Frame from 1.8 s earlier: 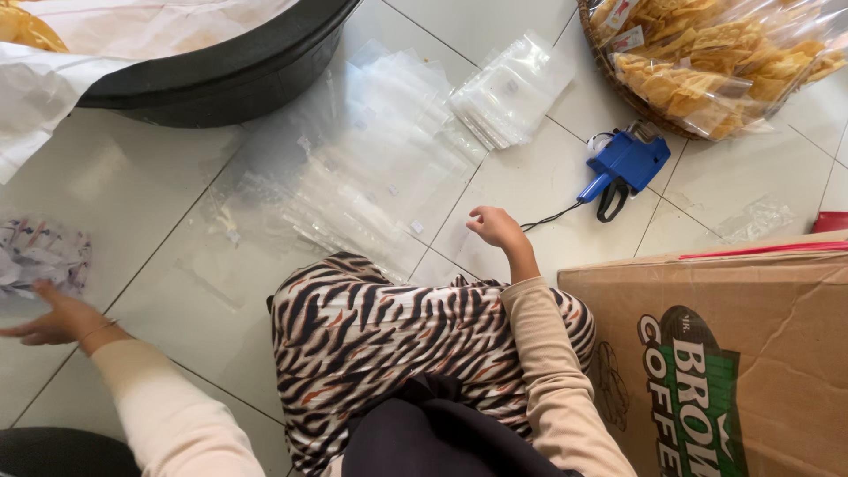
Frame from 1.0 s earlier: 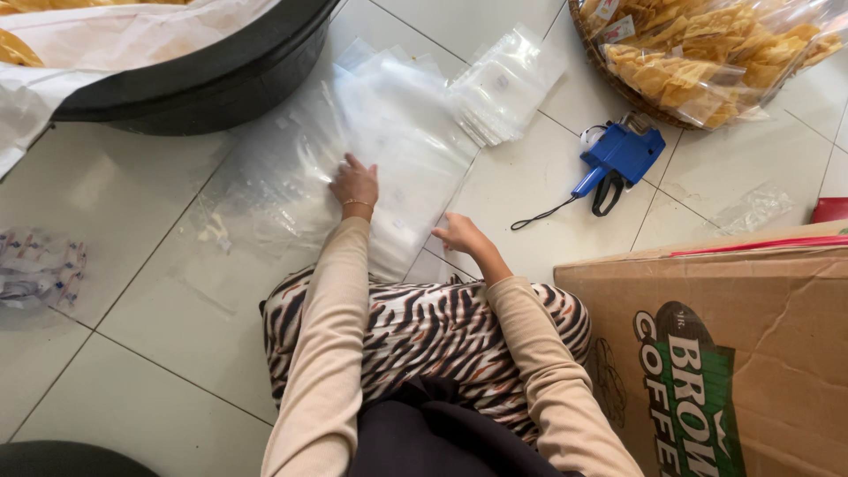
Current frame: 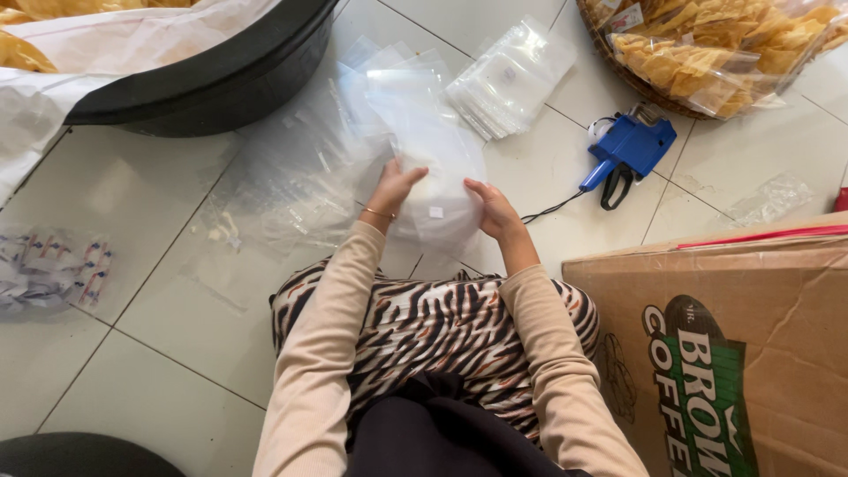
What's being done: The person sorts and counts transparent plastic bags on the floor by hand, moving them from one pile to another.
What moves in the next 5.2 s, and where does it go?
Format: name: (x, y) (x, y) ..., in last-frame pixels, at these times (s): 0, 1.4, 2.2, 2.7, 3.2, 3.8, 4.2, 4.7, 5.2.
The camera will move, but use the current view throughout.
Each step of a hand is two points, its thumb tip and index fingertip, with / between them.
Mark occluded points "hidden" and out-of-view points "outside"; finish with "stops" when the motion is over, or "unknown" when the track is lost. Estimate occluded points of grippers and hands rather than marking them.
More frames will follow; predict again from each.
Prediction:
thick stack of clear plastic bags: (431, 172) (444, 184) (447, 199) (468, 182) (484, 161) (443, 187) (451, 166) (473, 165) (486, 169)
left hand: (425, 170)/(426, 159) (433, 184)/(440, 180) (427, 163)/(413, 156) (396, 195)/(419, 173) (432, 211)/(425, 189) (390, 201)/(382, 181) (383, 188)/(379, 179) (382, 188)/(378, 176) (390, 194)/(390, 181)
right hand: (469, 182)/(460, 180) (457, 206)/(459, 187) (471, 182)/(467, 171) (499, 171)/(490, 164) (491, 182)/(495, 176) (479, 188)/(484, 173) (493, 184)/(504, 162) (532, 184)/(554, 155) (530, 185)/(556, 158)

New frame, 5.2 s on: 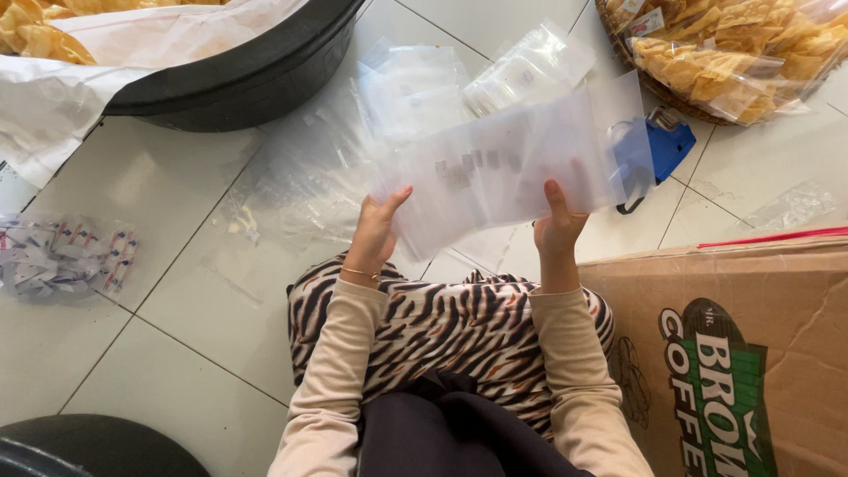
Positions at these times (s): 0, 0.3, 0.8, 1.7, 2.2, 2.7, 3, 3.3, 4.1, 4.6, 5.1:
thick stack of clear plastic bags: (504, 166) (536, 181) (565, 214) (446, 188) (445, 190) (438, 204) (436, 204) (449, 207) (443, 210) stops
left hand: (408, 190)/(408, 177) (437, 195)/(447, 188) (443, 218)/(447, 202) (380, 179)/(366, 172) (389, 176)/(350, 170) (388, 178)/(351, 172) (397, 188)/(362, 173) (394, 195)/(367, 173) (379, 189)/(366, 172) (378, 187)/(368, 173) (400, 195)/(369, 173)
right hand: (547, 182)/(574, 157) (579, 190)/(614, 168) (623, 229)/(682, 206) (473, 216)/(482, 231) (496, 182)/(510, 185) (470, 201)/(482, 193) (469, 209)/(484, 193) (514, 190)/(537, 177) (490, 198)/(498, 186) (482, 198)/(496, 186) (490, 198)/(515, 194)

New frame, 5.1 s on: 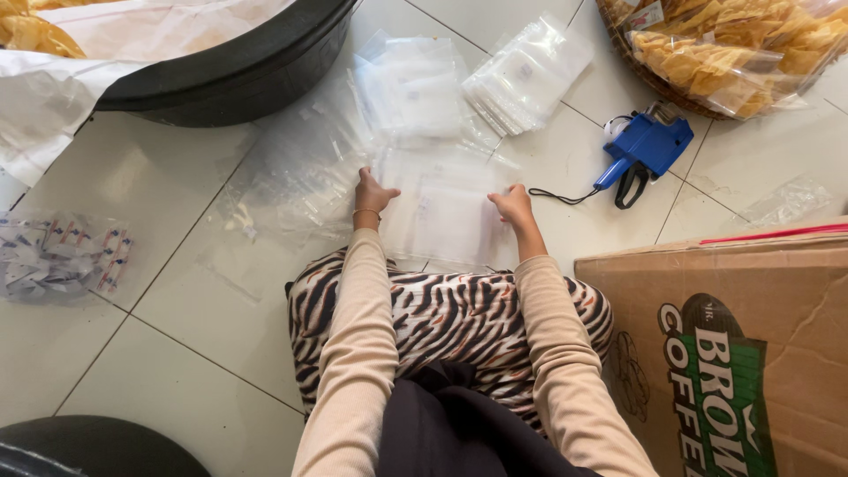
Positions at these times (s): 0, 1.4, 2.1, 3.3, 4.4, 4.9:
thick stack of clear plastic bags: (441, 212) (436, 207) (443, 205) (447, 191) (448, 199) (444, 199)
left hand: (399, 191)/(366, 169) (383, 165)/(368, 174) (398, 187)/(375, 176) (421, 171)/(407, 146) (413, 161)/(387, 174) (432, 178)/(402, 165)
right hand: (490, 194)/(515, 190) (454, 201)/(464, 184) (492, 195)/(515, 192) (484, 187)/(524, 142) (472, 187)/(472, 181) (455, 193)/(454, 181)

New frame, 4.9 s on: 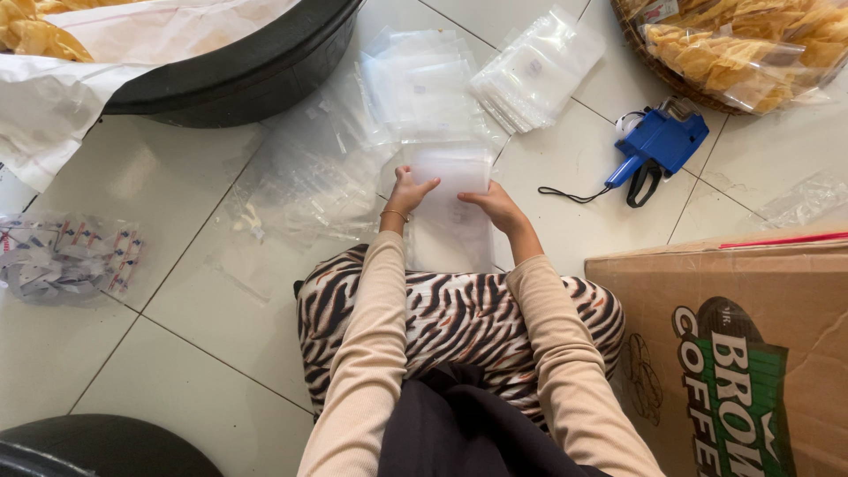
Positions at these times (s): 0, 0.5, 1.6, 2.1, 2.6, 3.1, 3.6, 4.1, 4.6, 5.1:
thick stack of clear plastic bags: (449, 201) (448, 204) (506, 141) (478, 140) (454, 166) (448, 156) (453, 155) (564, 105) (580, 156) (577, 160)
left hand: (438, 180)/(407, 167) (428, 181)/(428, 172) (455, 163)/(456, 150) (417, 140)/(416, 134) (409, 171)/(401, 161) (402, 168)/(396, 162) (403, 161)/(399, 148) (405, 145)/(396, 131) (406, 148)/(401, 136) (413, 162)/(408, 153)
right hand: (461, 195)/(459, 183) (465, 190)/(463, 181) (548, 149)/(550, 130) (512, 175)/(519, 161) (493, 189)/(496, 183) (483, 182)/(490, 175) (494, 169)/(493, 176) (565, 155)/(556, 156) (572, 191)/(567, 186) (582, 207)/(580, 211)

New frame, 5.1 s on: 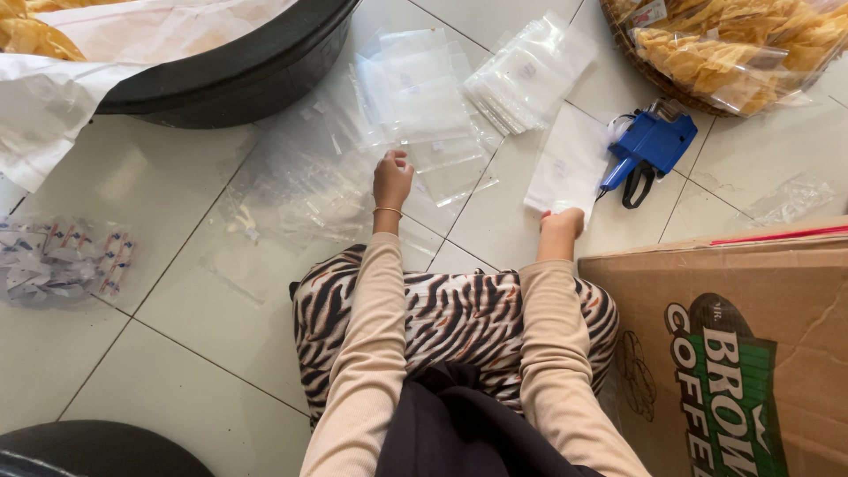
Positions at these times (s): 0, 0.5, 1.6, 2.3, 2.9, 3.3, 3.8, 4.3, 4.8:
thin bunch of clear plastic bags: (428, 117) (428, 117) (464, 92) (470, 144) (479, 163) (467, 169) (508, 147) (553, 137) (561, 127)
left hand: (408, 164)/(403, 155) (417, 182)/(403, 160) (419, 143)/(413, 147) (424, 157)/(416, 163) (413, 145)/(394, 144) (372, 121)/(372, 114) (368, 113)/(359, 82) (454, 160)/(468, 136) (470, 166)/(467, 151)
right hand: (575, 208)/(573, 212) (470, 202)/(484, 172) (466, 188)/(482, 168) (466, 191)/(466, 190) (455, 204)/(452, 196) (466, 195)/(461, 195) (519, 159)/(517, 147) (514, 154)/(516, 148) (516, 149)/(524, 139)

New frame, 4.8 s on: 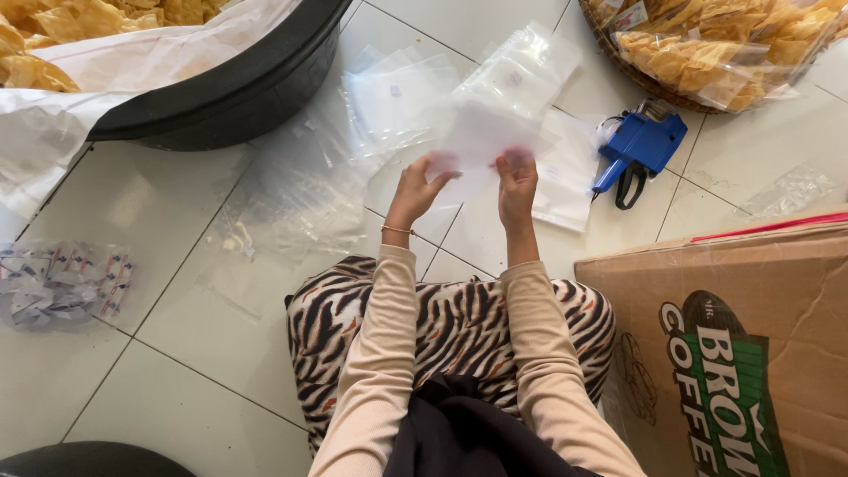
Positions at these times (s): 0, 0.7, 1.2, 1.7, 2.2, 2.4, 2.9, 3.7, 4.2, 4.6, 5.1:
thin bunch of clear plastic bags: (480, 146) (481, 160) (455, 160) (460, 156) (483, 153) (482, 156) (478, 163) (476, 181) (434, 198) (429, 199) (437, 201)
loose bunch of clear plastic bags: (396, 94) (396, 94) (396, 94) (396, 94) (396, 94) (393, 89) (388, 80) (412, 148) (431, 145) (433, 149) (440, 156)
left hand: (454, 174)/(451, 160) (447, 161)/(454, 143) (428, 158)/(426, 146) (424, 170)/(419, 151) (411, 163)/(402, 122) (390, 140)/(391, 114) (364, 120)/(365, 121) (417, 188)/(409, 167) (378, 154)/(354, 148) (397, 161)/(376, 158) (413, 171)/(393, 170)
right hand: (500, 155)/(507, 145) (472, 173)/(470, 166) (461, 176)/(464, 165) (469, 177)/(465, 168) (491, 166)/(489, 156) (489, 170)/(489, 158) (486, 168)/(486, 158) (497, 180)/(493, 172) (464, 193)/(465, 193) (472, 193)/(480, 195) (462, 191)/(474, 193)

